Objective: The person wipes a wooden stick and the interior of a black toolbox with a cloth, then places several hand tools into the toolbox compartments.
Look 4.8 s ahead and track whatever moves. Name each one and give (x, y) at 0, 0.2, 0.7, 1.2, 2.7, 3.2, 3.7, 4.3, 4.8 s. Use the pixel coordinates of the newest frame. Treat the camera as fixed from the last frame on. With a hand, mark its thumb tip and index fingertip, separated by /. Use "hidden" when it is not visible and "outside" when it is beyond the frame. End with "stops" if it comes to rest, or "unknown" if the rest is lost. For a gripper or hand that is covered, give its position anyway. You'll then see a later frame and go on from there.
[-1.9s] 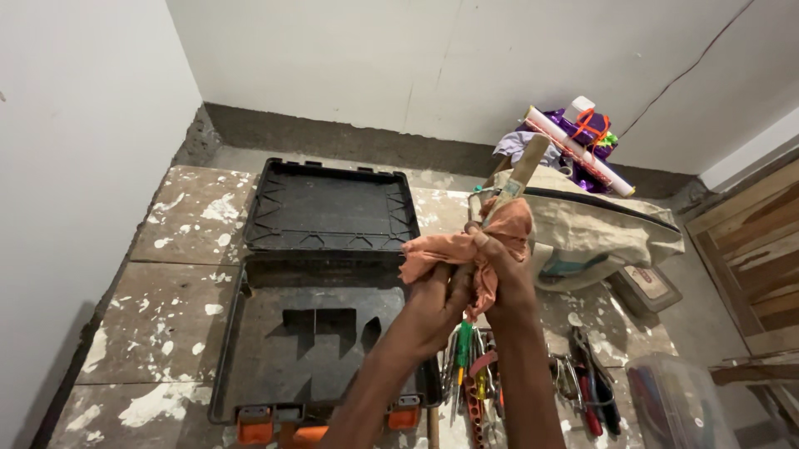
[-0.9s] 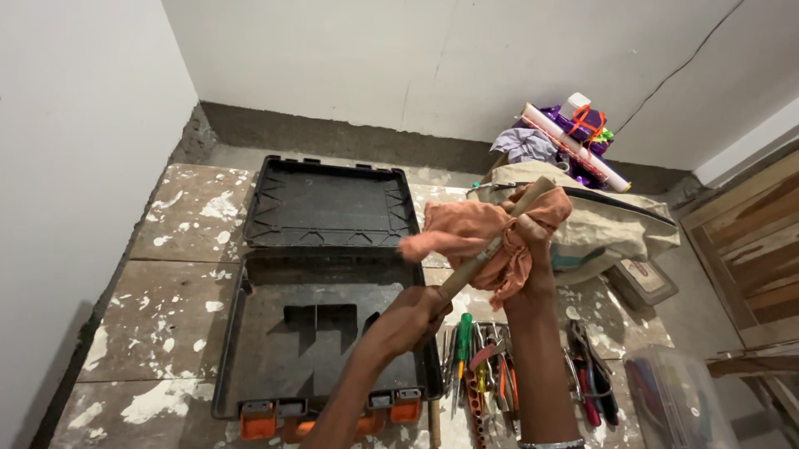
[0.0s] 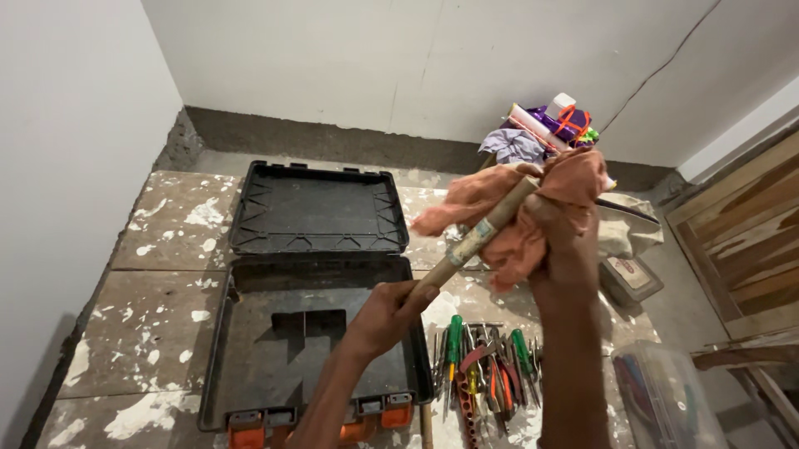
long wooden stick: (434, 278) (442, 275) (445, 275) (448, 262) (452, 247) (436, 232) (428, 230) (410, 201) (393, 195)
orange cloth: (522, 217) (516, 214) (504, 216) (496, 211) (475, 224) (464, 236) (432, 248) (461, 245) (426, 271)
left hand: (434, 290)/(419, 311) (437, 289)/(424, 305) (423, 278)/(410, 316) (427, 272)/(415, 302) (450, 256)/(455, 261) (435, 231)/(446, 267) (430, 242)/(433, 239) (401, 191)/(428, 234) (394, 181)/(412, 197)
right hand: (531, 204)/(528, 171) (531, 196)/(535, 164) (530, 209)/(527, 172) (521, 199)/(513, 174) (486, 209)/(489, 190) (443, 250)/(456, 221) (420, 278)/(429, 216) (444, 250)/(450, 231) (412, 285)/(410, 272)

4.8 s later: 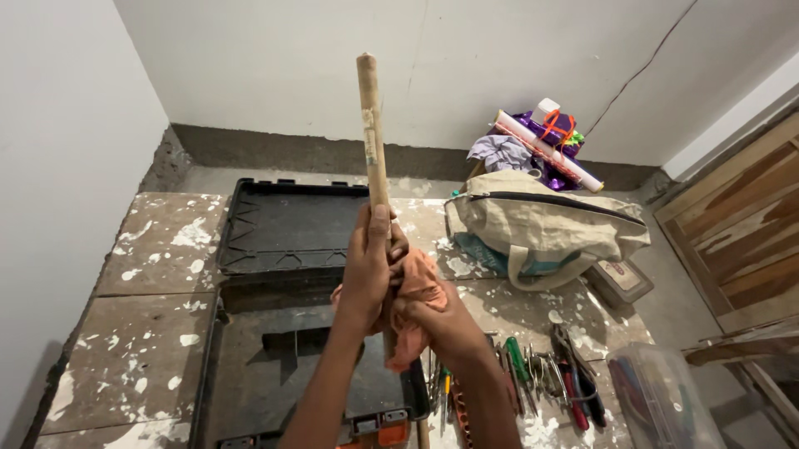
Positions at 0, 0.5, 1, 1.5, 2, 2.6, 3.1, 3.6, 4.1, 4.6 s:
long wooden stick: (380, 218) (359, 199) (295, 204) (315, 220) (328, 220) (373, 221) (442, 230) (412, 226) (447, 225) (513, 247)
orange cloth: (416, 293) (418, 295) (450, 275) (435, 291) (433, 300) (447, 253) (452, 248) (426, 231) (410, 224) (443, 236)
left hand: (380, 205)/(399, 219) (340, 176)/(368, 195) (265, 194)/(307, 202) (276, 206)/(310, 211) (288, 199)/(322, 206) (377, 211)/(397, 225) (449, 228)/(457, 222) (404, 217)/(397, 192) (438, 231)/(430, 221) (459, 259)/(452, 230)
right hand: (403, 308)/(400, 295) (420, 304)/(403, 274) (454, 283)/(449, 276) (431, 296)/(437, 268) (438, 307)/(434, 282) (438, 252)/(466, 229) (480, 226)/(453, 220) (427, 270)/(449, 240) (453, 267)/(448, 263) (501, 284)/(505, 265)

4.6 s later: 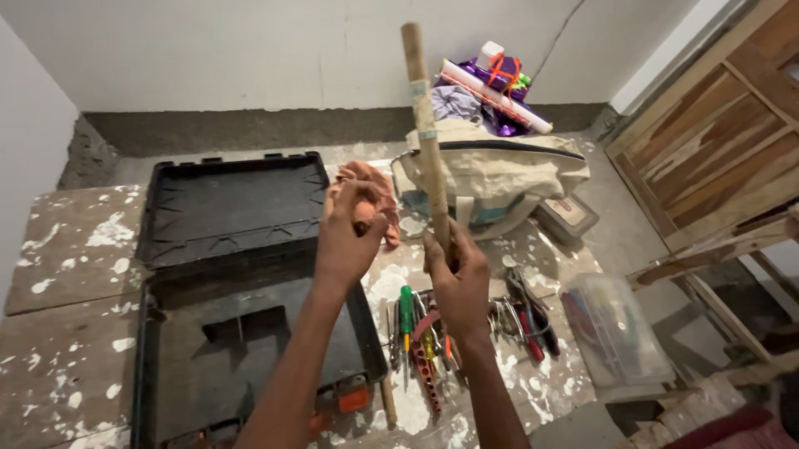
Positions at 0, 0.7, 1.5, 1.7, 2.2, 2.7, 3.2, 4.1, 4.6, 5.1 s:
long wooden stick: (437, 200) (496, 278) (507, 333) (506, 335) (500, 331) (494, 339) (493, 334) (492, 325) stops
orange cloth: (365, 197) (478, 275) (474, 294) (481, 291) (468, 287) (468, 290) (492, 281) (361, 285) (312, 295) (280, 304)
left hand: (384, 219)/(373, 189) (503, 269)/(490, 267) (489, 300)/(478, 287) (496, 301)/(488, 285) (495, 323)/(500, 299) (491, 324)/(498, 295) (490, 278)/(479, 267) (336, 273)/(343, 263) (300, 297)/(303, 294) (263, 301)/(277, 308)
right hand: (427, 239)/(433, 219) (507, 300)/(512, 297) (511, 326)/(512, 321) (509, 324)/(513, 319) (508, 325)/(511, 316) (500, 334)/(509, 324) (496, 299)/(501, 273) (359, 292)/(362, 264) (309, 296)/(314, 277) (256, 324)/(274, 287)

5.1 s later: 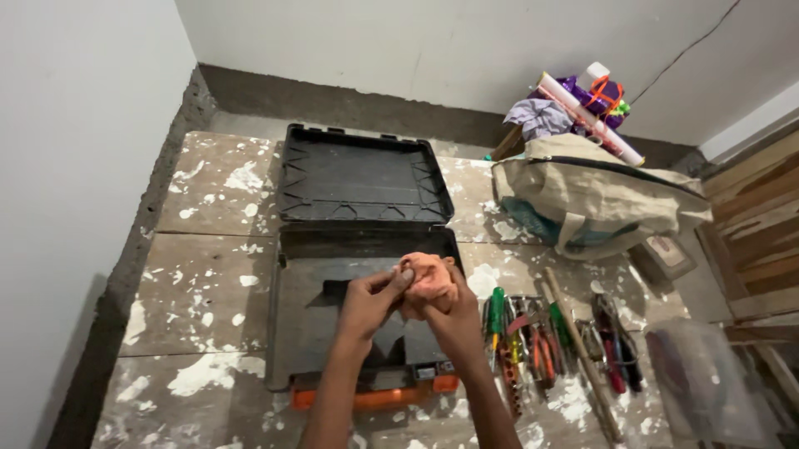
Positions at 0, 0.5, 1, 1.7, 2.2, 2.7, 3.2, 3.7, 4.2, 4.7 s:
orange cloth: (426, 281) (440, 279) (432, 271) (423, 263) (372, 263) (440, 249) (430, 270) (421, 267) (385, 267) (318, 264)
left hand: (407, 274)/(412, 284) (384, 307)/(365, 275) (408, 318)/(370, 282) (399, 318)/(367, 281) (400, 321)/(369, 279) (400, 320)/(394, 299) (381, 314)/(362, 287) (381, 315)/(364, 293) (382, 316)/(367, 302) (382, 317)/(370, 300)
right hand: (413, 294)/(427, 264) (436, 282)/(443, 271) (441, 282)/(444, 255) (423, 273)/(421, 254) (381, 271)/(367, 257) (444, 268)/(439, 234) (442, 282)/(435, 257) (428, 274)/(427, 252) (383, 262)/(393, 260) (319, 270)/(330, 259)

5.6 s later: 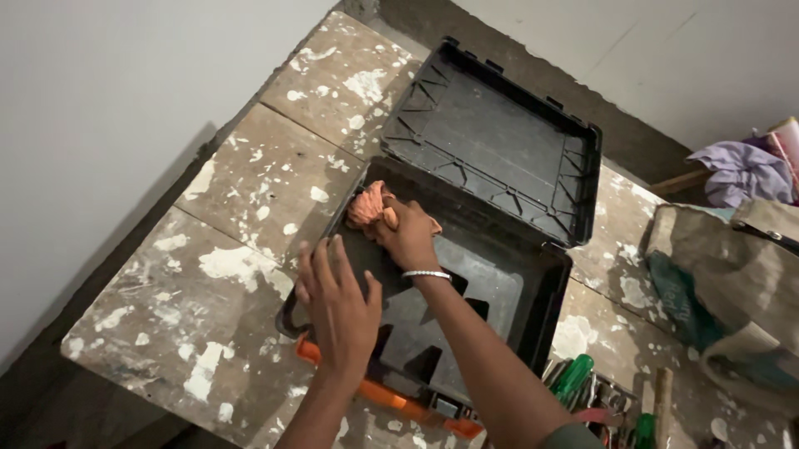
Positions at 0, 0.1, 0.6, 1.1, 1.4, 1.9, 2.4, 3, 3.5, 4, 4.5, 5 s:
orange cloth: (375, 208) (374, 207) (376, 212) (364, 217) (347, 245) (359, 209) (356, 220) (338, 274) (363, 296) (354, 268) (349, 227) (351, 231)
left hand: (365, 273)/(334, 239) (356, 267)/(323, 232) (335, 242)/(325, 224) (331, 235)/(335, 221) (330, 233)/(332, 220) (328, 234)/(330, 223) stops
right hand: (376, 222)/(380, 205) (377, 221)/(380, 204) (375, 226)/(381, 210) (358, 248)/(351, 239) (358, 257)/(335, 245) (356, 219)/(349, 196) (340, 231)/(351, 203) (329, 286)/(325, 278) (369, 315)/(364, 310) (355, 269)/(358, 254) (349, 236)/(353, 209) (334, 246)/(338, 232)

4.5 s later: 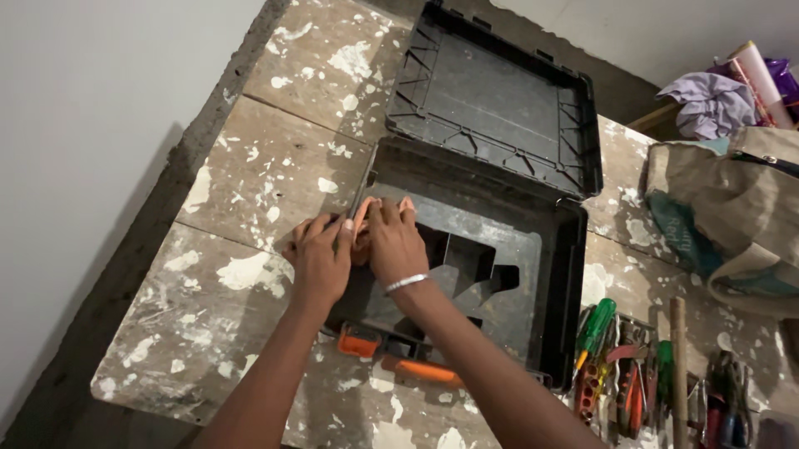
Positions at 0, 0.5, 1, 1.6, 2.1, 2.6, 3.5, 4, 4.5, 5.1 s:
orange cloth: (372, 224) (374, 228) (384, 259) (393, 257) (384, 276) (428, 279) (455, 259) (452, 259) (445, 279) (445, 289)
left hand: (348, 230)/(344, 225) (350, 230)/(346, 225) (348, 230)/(343, 226) (345, 231)/(341, 226) (344, 231)/(338, 227) (345, 229)/(339, 229) (346, 229)/(340, 225) (345, 229)/(339, 226) (346, 228)/(340, 222) (367, 248)/(360, 206)
right hand: (374, 233)/(373, 205) (360, 245)/(361, 231) (398, 269)/(385, 247) (404, 267)/(413, 259) (404, 281)/(401, 272) (438, 300)/(451, 274) (450, 272)/(458, 247) (441, 277)/(453, 259) (441, 286)/(443, 283) (454, 306)/(444, 287)

